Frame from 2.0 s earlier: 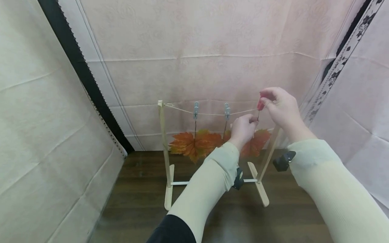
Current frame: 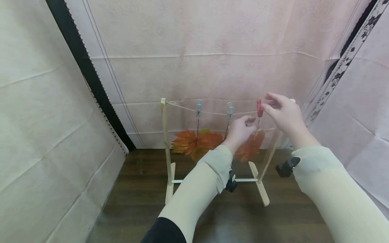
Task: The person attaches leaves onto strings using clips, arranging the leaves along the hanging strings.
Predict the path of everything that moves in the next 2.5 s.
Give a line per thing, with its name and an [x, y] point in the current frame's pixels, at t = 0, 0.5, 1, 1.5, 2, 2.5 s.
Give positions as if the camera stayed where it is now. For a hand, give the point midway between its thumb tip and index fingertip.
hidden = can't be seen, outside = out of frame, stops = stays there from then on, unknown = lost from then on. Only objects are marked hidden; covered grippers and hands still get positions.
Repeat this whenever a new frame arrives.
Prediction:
left hand: [256, 122] [257, 124] [252, 124] [241, 128] [224, 131] [211, 134]
right hand: [263, 98] [265, 99] [269, 104] [269, 113] [259, 128] [258, 134]

